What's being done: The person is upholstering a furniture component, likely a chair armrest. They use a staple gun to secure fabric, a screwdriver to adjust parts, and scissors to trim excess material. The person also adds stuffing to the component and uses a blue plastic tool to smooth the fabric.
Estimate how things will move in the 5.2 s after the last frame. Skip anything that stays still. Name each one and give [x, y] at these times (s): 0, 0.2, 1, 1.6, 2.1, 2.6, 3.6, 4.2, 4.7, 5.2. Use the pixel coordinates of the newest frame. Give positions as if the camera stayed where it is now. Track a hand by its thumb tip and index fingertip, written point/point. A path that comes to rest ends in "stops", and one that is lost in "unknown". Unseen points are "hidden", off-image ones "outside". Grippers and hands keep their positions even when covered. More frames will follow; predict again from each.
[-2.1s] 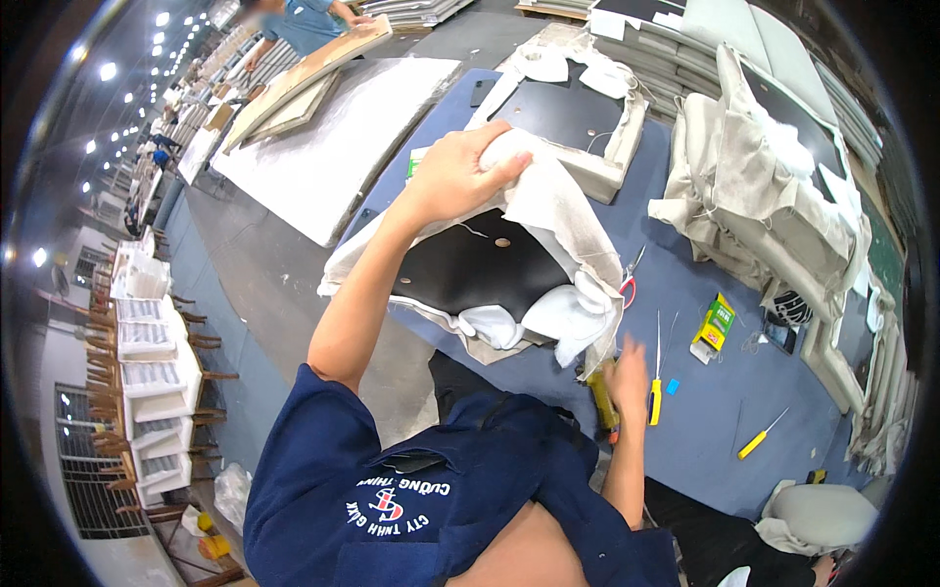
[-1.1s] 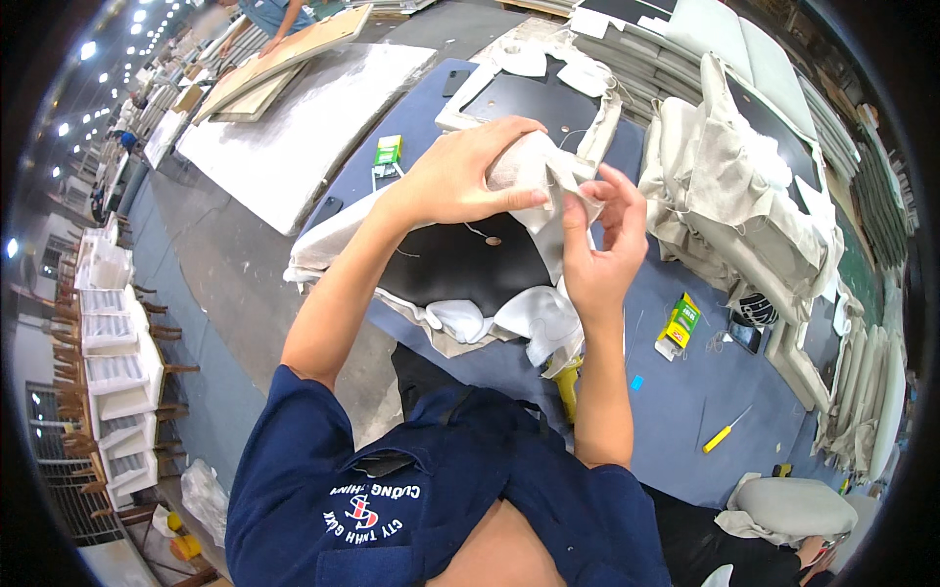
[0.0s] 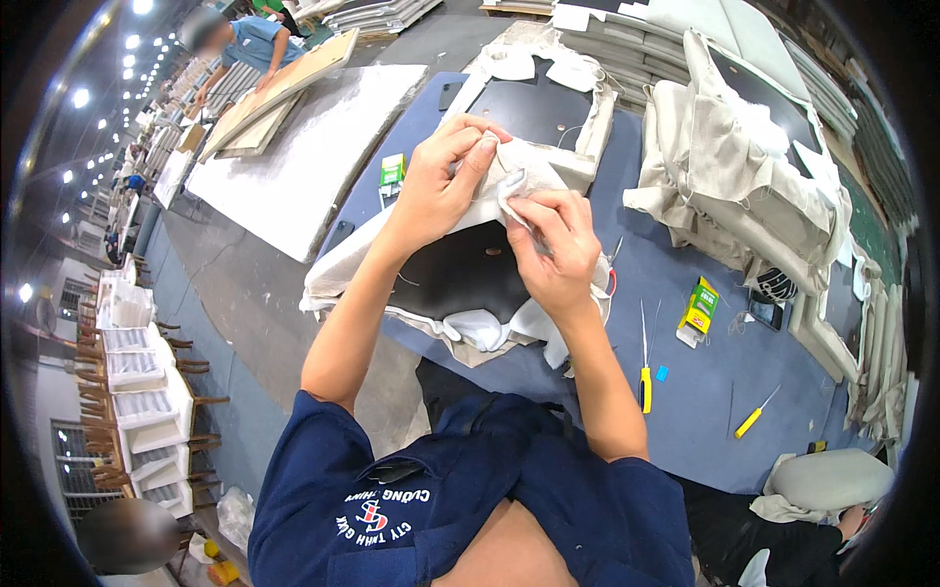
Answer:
beige upholstered seat cushion with black backing: [463, 264] [464, 266] [449, 289] [447, 291] [455, 279] [466, 271] [459, 266] [498, 275] [477, 291] [444, 301]
yellow pneumatic staple gun: [587, 391] [587, 391] [587, 391] [587, 391] [587, 391] hidden hidden [595, 369] [634, 396] [513, 386]
left hand: [488, 145]/[494, 159] [483, 160]/[485, 177] [512, 218]/[496, 219] [508, 202]/[492, 192] [479, 211]/[473, 197] [474, 217]/[477, 200] [453, 197]/[449, 202] [456, 188]/[447, 198] [457, 253]/[476, 233] [400, 339]/[402, 310]
right hand: [512, 224]/[514, 206] [506, 226]/[511, 211] [511, 230]/[521, 225] [550, 182]/[542, 156] [529, 198]/[529, 175] [536, 210]/[533, 189] [530, 189]/[523, 177] [585, 391]/[601, 371] [616, 393]/[631, 376] [483, 395]/[471, 386]

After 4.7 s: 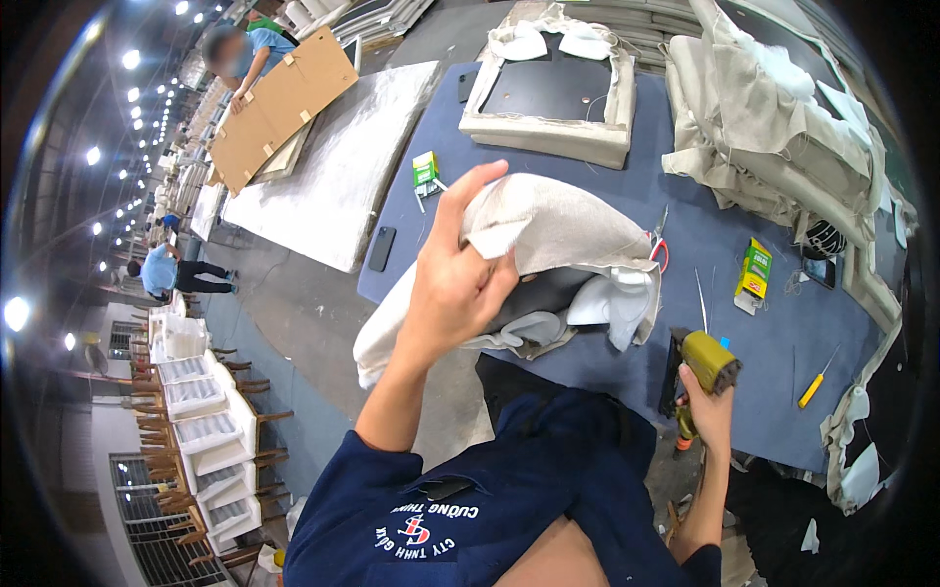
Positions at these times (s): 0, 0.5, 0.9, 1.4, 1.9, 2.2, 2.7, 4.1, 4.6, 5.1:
beige upholstered seat cushion with black backing: [529, 279] [496, 292] [480, 290] [482, 291] [454, 301] [443, 309] [443, 294] [448, 236] [416, 250] [436, 250]
yellow pneumatic staple gun: [699, 376] [574, 365] [554, 372] [556, 385] [634, 314] [672, 354] [660, 354] [638, 342] stops
thin metal rod: [713, 280] [713, 280] [713, 280] [713, 280] hidden hidden hidden hidden hidden [671, 262]
left hand: [504, 241]/[520, 218] [454, 337]/[452, 307] [441, 333]/[440, 307] [439, 335]/[441, 308] [414, 254]/[400, 257] [412, 277]/[375, 241] [404, 260]/[381, 234] [341, 258]/[343, 211] [397, 289]/[388, 217] [374, 291]/[337, 233]
right hand: [680, 372]/[694, 352] [544, 389]/[531, 379] [513, 397]/[497, 359] [500, 401]/[490, 378] [613, 320]/[625, 287] [663, 365]/[674, 320] [654, 369]/[662, 323] [728, 255]/[738, 252] [675, 273]/[663, 270] [633, 241]/[621, 247]

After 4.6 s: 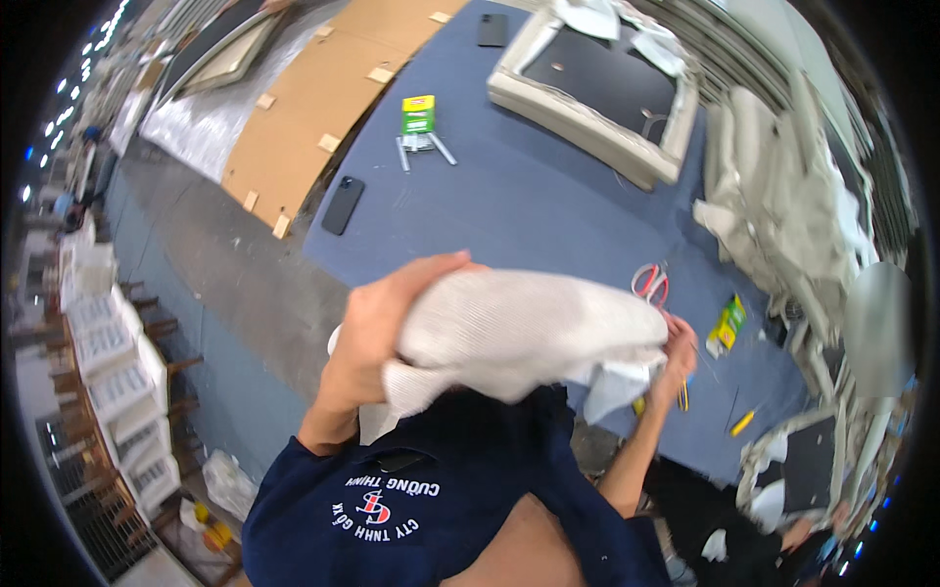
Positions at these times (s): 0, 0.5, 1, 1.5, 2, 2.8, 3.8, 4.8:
beige upholstered seat cushion with black backing: [514, 335] [505, 308] [520, 264] [428, 272] [384, 255] [378, 238] [379, 253] [388, 238]
thin metal rod: hidden [697, 333] [650, 351] [552, 288] hidden hidden hidden [388, 291]
wad of white fiber stuffing: hidden hidden hidden hidden hidden hidden [480, 195] [379, 266]
left hand: [477, 384]/[460, 260] [433, 378]/[364, 271] [467, 286]/[424, 173] [369, 236]/[296, 145] [269, 188]/[251, 163] [274, 189]/[256, 165] [279, 189]/[259, 165] [291, 166]/[265, 144]
right hand: [689, 332]/[673, 320] [685, 317]/[664, 309] [654, 363]/[643, 350] [576, 304]/[563, 299] [498, 215]/[517, 201] [476, 142]/[485, 123] [465, 191]/[472, 186] [399, 275]/[386, 259]

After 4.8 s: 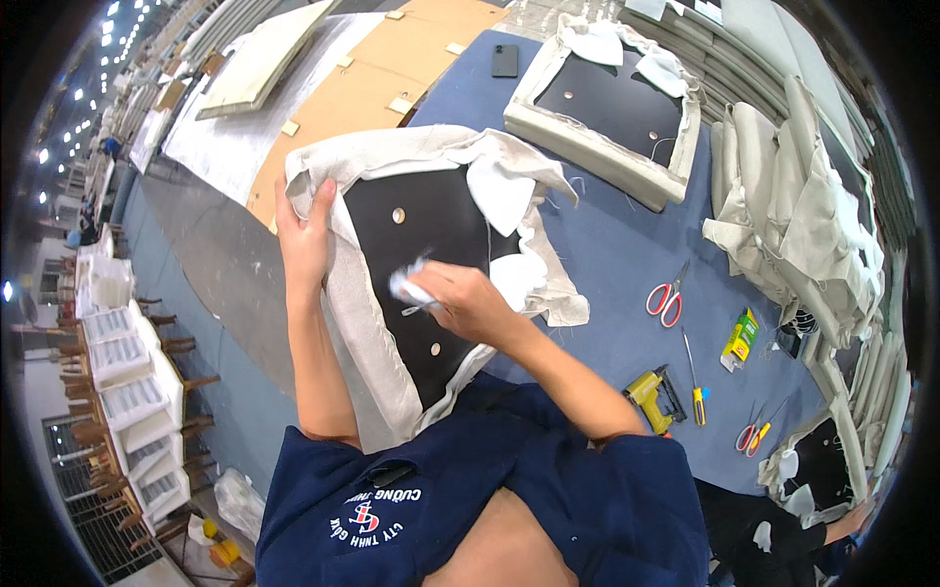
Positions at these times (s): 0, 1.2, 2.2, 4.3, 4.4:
beige upholstered seat cushion with black backing: [419, 257] [556, 374] [556, 374] [435, 346] [470, 276]
thin metal rod: [419, 307] [717, 253] hidden hidden hidden
wad of white fiber stuffing: [410, 283] [610, 233] [604, 239] hidden hidden
left hand: [329, 184]/[303, 163] [580, 205]/[575, 196] [588, 212]/[597, 202] [437, 223]/[388, 133] [411, 208]/[360, 137]
right hand: [428, 292]/[416, 277] [642, 236]/[666, 184] [619, 234]/[627, 228] unknown

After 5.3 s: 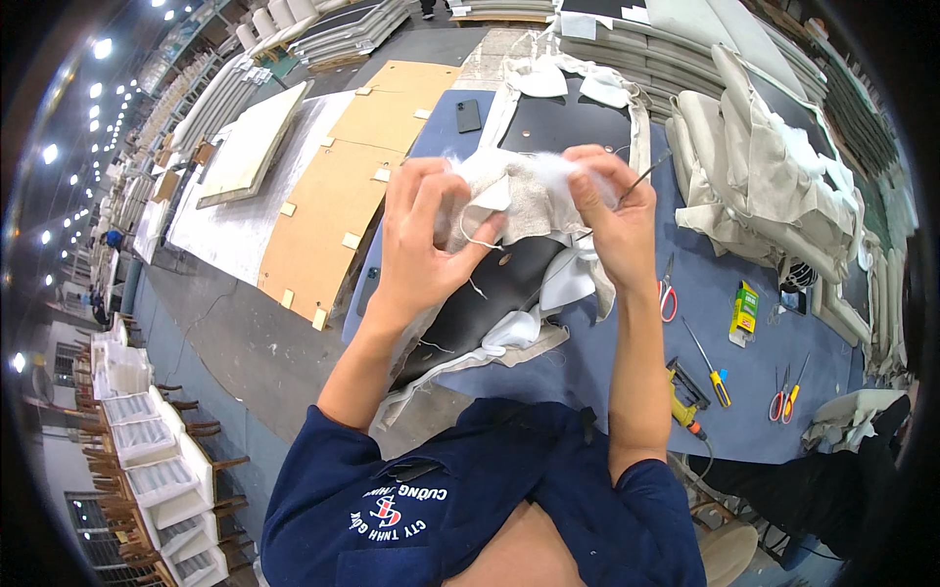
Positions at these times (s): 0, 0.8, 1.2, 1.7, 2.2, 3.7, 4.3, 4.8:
beige upholstered seat cushion with black backing: [492, 286] [472, 296] [475, 309] [466, 302] [462, 302] [529, 341] [539, 346] [541, 348]
thin metal rod: [640, 179] [644, 198] [597, 247] [551, 246] [492, 247] hidden hidden hidden
wad of white fiber stuffing: [540, 176] [601, 230] [499, 258] [480, 233] [462, 244] hidden hidden hidden
left hand: [493, 221]/[466, 182] [504, 220]/[490, 222] [496, 229]/[482, 231] [446, 212]/[441, 215] [431, 222]/[426, 227] [561, 332]/[612, 246] [585, 343]/[628, 276] [584, 335]/[624, 271]
right hand: [566, 173]/[565, 175] [594, 226]/[583, 217] [509, 239]/[525, 224] [556, 274]/[546, 260] [520, 280]/[520, 269] [606, 361]/[601, 367] [616, 363]/[608, 359] [617, 351]/[606, 352]

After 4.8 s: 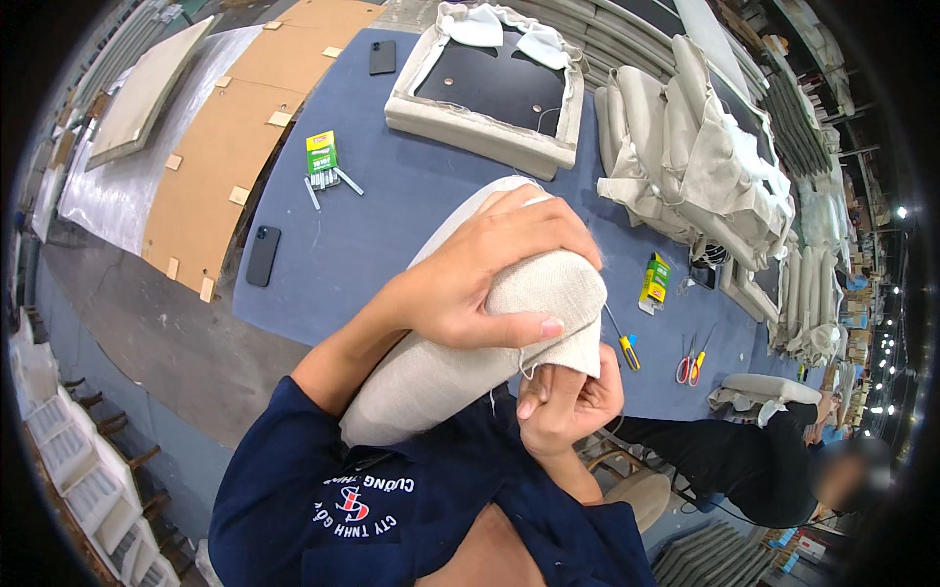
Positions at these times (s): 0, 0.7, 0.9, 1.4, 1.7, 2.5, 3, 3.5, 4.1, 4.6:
beige upholstered seat cushion with black backing: [470, 335] [470, 348] [475, 340] [472, 331] [470, 329] [470, 335] [471, 338] [460, 332] [454, 335] [435, 329]
left hand: [543, 339]/[588, 266] [534, 350]/[583, 279] [548, 338]/[584, 275] [530, 330]/[574, 261] [531, 323]/[572, 258] [536, 338]/[579, 266] [537, 336]/[578, 268] [527, 332]/[567, 260] [516, 323]/[558, 251] [494, 314]/[533, 241]
right hand: [570, 350]/[554, 347] [554, 379]/[525, 386] [554, 371]/[522, 382] [546, 348]/[519, 354] [541, 351]/[503, 367] [560, 378]/[553, 395] [553, 369]/[542, 376] [549, 366]/[539, 368] [553, 366]/[537, 391] [533, 373]/[529, 387]

